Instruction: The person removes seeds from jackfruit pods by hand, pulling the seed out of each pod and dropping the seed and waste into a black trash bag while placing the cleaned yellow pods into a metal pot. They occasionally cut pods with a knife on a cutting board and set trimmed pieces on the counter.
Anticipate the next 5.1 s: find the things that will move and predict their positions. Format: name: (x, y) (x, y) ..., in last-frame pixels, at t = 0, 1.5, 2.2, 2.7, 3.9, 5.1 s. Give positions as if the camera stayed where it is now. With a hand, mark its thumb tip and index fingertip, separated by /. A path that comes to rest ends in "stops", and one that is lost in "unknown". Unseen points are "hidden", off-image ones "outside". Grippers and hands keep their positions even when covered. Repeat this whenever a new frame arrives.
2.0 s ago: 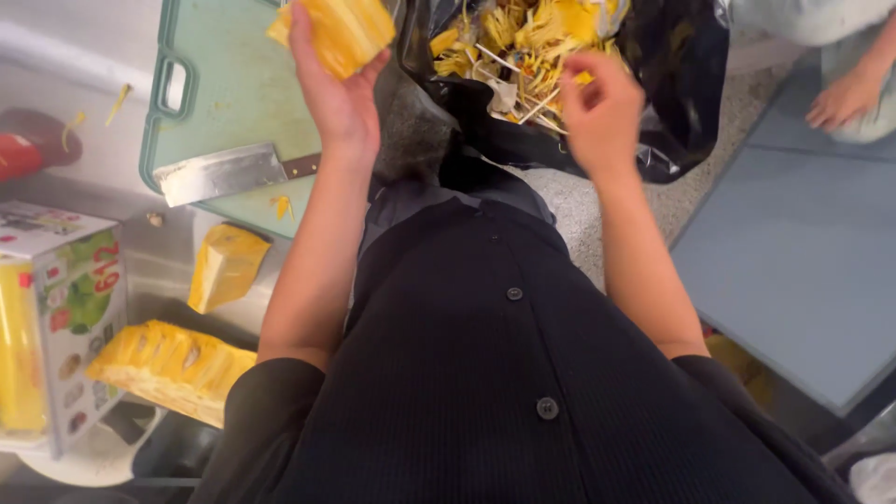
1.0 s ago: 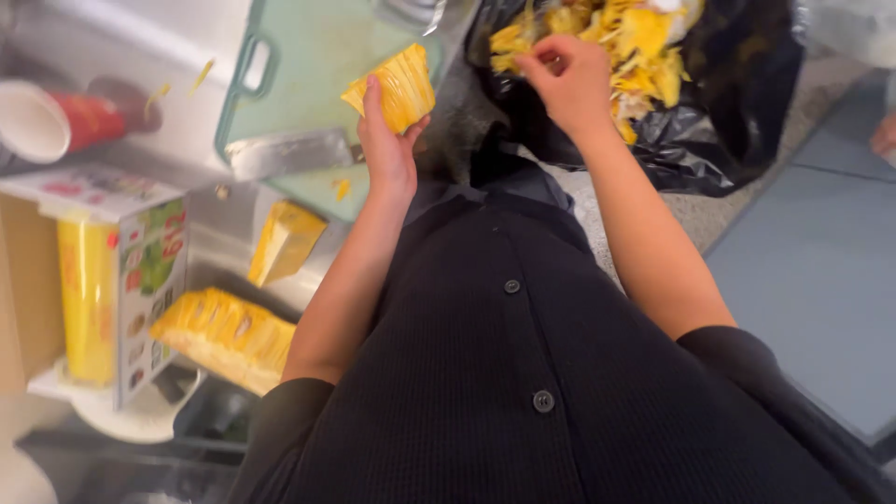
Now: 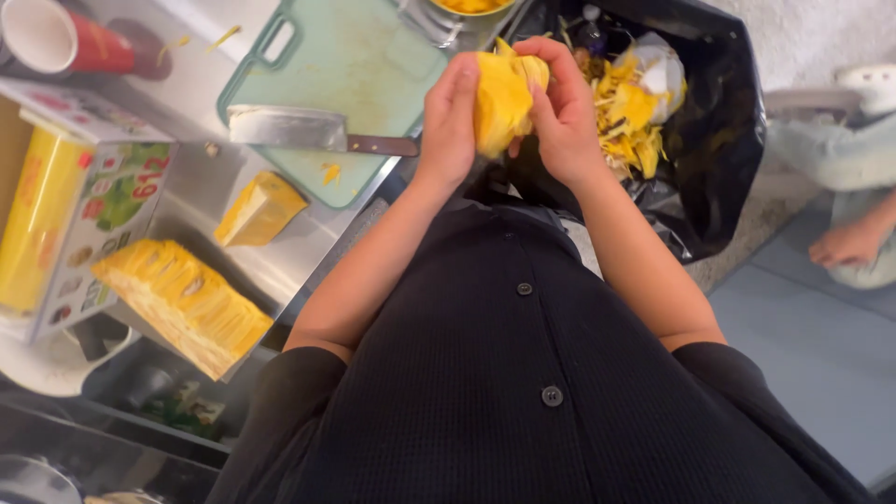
yellow jackfruit piece: (501, 101) (486, 71) (683, 99) (741, 114) (738, 124) (759, 147)
pale fibrous jackfruit pod: (533, 71) (304, 62) stops
left hand: (458, 63)/(494, 71) (482, 73)/(476, 46) (665, 90)/(659, 82) (681, 71)/(688, 70) (726, 162)/(742, 97) (734, 190)/(812, 98)
right hand: (533, 76)/(526, 48) (518, 82)/(513, 82) (692, 117)/(727, 75) (760, 118)/(735, 88) (760, 125)/(736, 98) (796, 150)/(749, 116)

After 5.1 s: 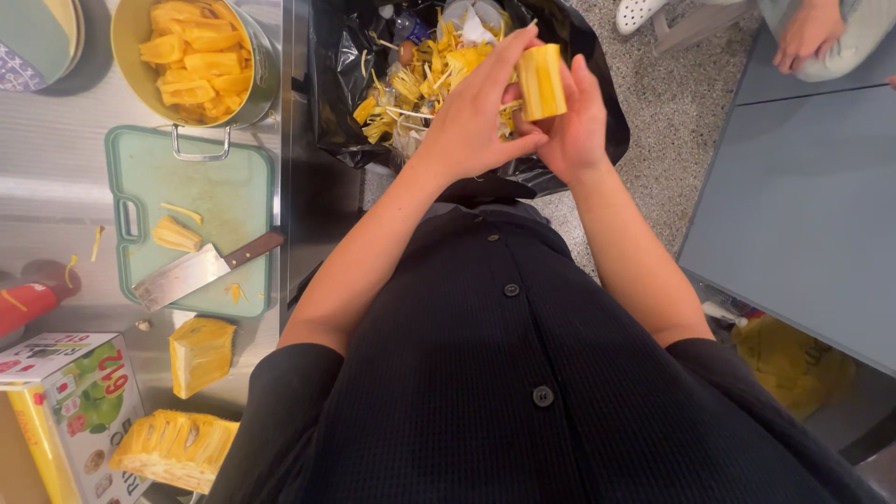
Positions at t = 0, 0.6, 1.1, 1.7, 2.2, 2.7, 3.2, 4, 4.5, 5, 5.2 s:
yellow jackfruit piece: (542, 81) (508, 85) (519, 95) (489, 67) (530, 66) (523, 67) (504, 88) (501, 104) (481, 108) (464, 86) (469, 86)
left hand: (542, 136)/(529, 29) (506, 121)/(518, 49) (515, 127)/(530, 59) (508, 101)/(492, 26) (521, 93)/(528, 10) (513, 80)/(506, 49) (491, 73)/(493, 68) (494, 82)/(508, 48) (471, 87)/(486, 62) (461, 77)/(455, 31) (465, 82)/(457, 32)
right hand: (583, 56)/(527, 50) (521, 73)/(516, 60) (551, 87)/(539, 76) (535, 97)/(529, 63) (529, 114)/(552, 55) (533, 99)/(559, 40) (484, 140)/(509, 49) (508, 112)/(520, 62) (553, 66)/(563, 56) (481, 124)/(480, 79) (485, 120)/(482, 76)

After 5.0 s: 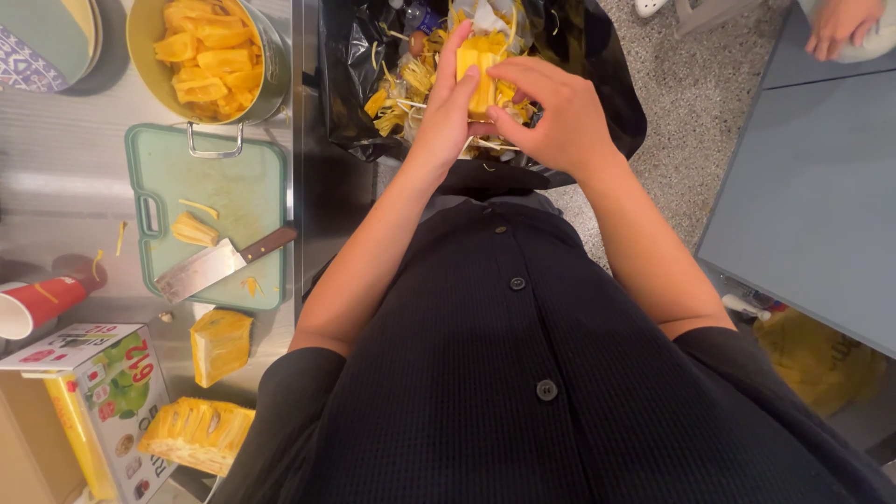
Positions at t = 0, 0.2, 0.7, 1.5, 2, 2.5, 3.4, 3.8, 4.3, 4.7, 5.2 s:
yellow jackfruit piece: (476, 78) (481, 78) (491, 78) (464, 94) (469, 80) (480, 88) (453, 93) (471, 102) (457, 97) (441, 81) (471, 91)
left hand: (473, 69)/(467, 22) (477, 75)/(469, 23) (484, 79)/(475, 22) (449, 78)/(470, 37) (458, 75)/(470, 40) (469, 86)/(488, 51) (458, 96)/(460, 19) (480, 130)/(486, 36) (457, 106)/(463, 20) (425, 78)/(436, 21) (477, 109)/(456, 15)
right hand: (494, 116)/(492, 70) (498, 112)/(495, 67) (510, 110)/(502, 76) (551, 60)/(548, 39) (485, 111)/(484, 71) (511, 103)/(502, 88) (527, 93)/(517, 71) (495, 117)/(495, 85) (501, 113)/(508, 104) (518, 111)/(514, 68) (498, 108)/(494, 65)

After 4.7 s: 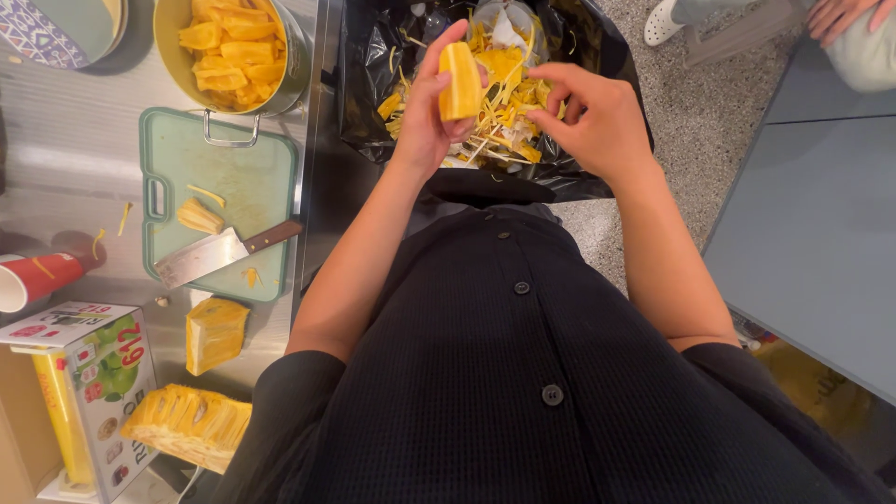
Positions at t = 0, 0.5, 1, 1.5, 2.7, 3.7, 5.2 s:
yellow jackfruit piece: (459, 81) (490, 93) (501, 95) (482, 81) (240, 209) (164, 255) (419, 161)
small deep-yellow jackfruit pod: hidden hidden hidden hidden (173, 274) hidden (149, 285)
left hand: (444, 77)/(459, 22) (494, 112)/(483, 17) (504, 118)/(491, 34) (480, 105)/(457, 31) (214, 263)/(140, 239) (145, 261)/(132, 248) (416, 202)/(400, 129)
right hand: (534, 117)/(534, 74) (515, 112)/(516, 69) (527, 101)/(533, 91) (558, 105)/(565, 65) (248, 217)/(213, 195) (181, 258)/(149, 232) (428, 167)/(430, 122)

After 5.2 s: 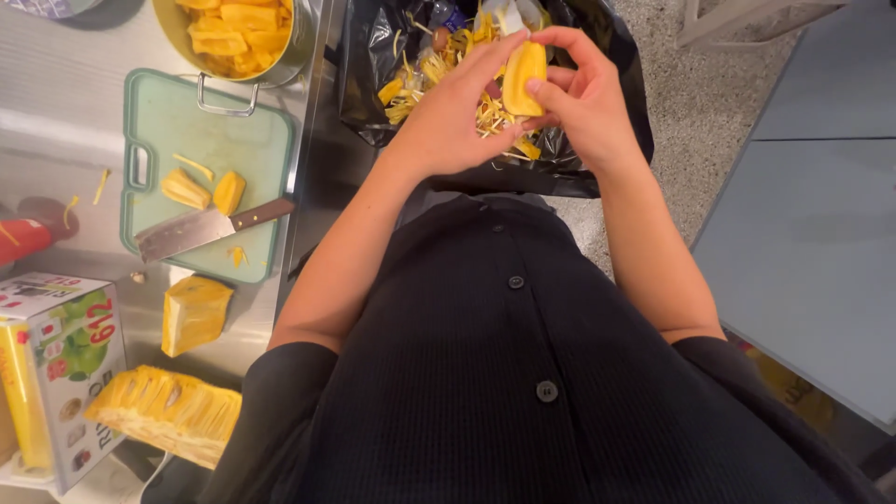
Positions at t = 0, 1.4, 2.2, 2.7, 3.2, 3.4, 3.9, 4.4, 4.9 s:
yellow jackfruit piece: (525, 78) (493, 81) (497, 80) (493, 80) (491, 88) (492, 87) (487, 90) stops
left hand: (518, 121)/(523, 33) (475, 97)/(474, 75) (479, 118)/(474, 105) (472, 120)/(479, 97) (481, 127)/(481, 113) (479, 124)/(483, 110) (471, 123)/(467, 74) (473, 136)/(472, 100) (478, 118)/(483, 102)
right hand: (531, 88)/(535, 42) (487, 102)/(482, 86) (506, 70)/(496, 92) (514, 69)/(522, 107) (507, 81)/(504, 110) (508, 80)/(507, 107) (502, 83)/(494, 109) (481, 102)/(478, 114) (474, 115)/(496, 46)

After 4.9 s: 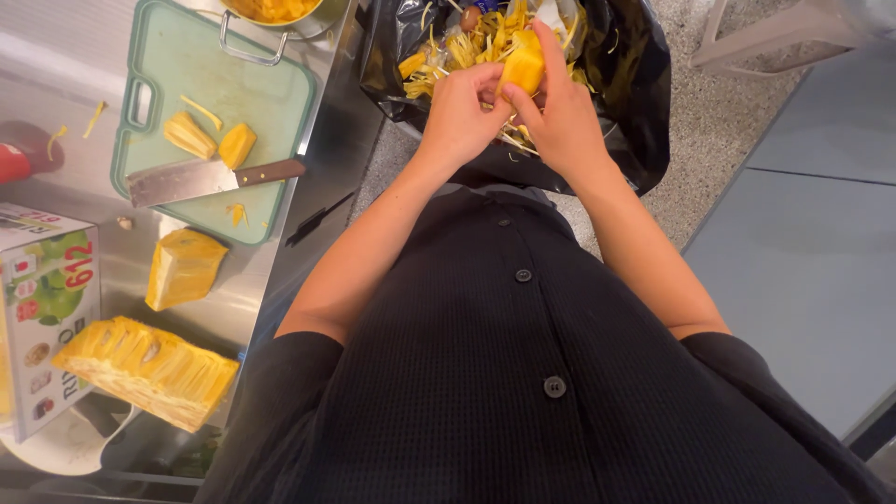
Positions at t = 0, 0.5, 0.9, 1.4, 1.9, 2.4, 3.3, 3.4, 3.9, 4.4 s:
yellow jackfruit piece: (522, 64) (531, 76) (546, 78) (593, 72) (567, 71) (591, 33) (580, 52) (566, 55) (534, 51) (543, 55)
left hand: (510, 94)/(519, 77) (508, 87)/(506, 93) (519, 86)/(532, 87) (536, 64)/(534, 6) (566, 112)/(579, 28) (513, 86)/(532, 12) (538, 49)/(546, 20) (544, 60)/(556, 37) (530, 56)/(534, 28) (542, 69)/outside
right hand: (507, 90)/(543, 18) (525, 90)/(544, 36) (559, 72)/(539, 44) (610, 62)/(578, 32) (583, 71)/(565, 35) (600, 42)/(596, 17) (589, 58)/(596, 31) (574, 61)/(578, 33) (544, 67)/(546, 41) (542, 71)/(541, 45)

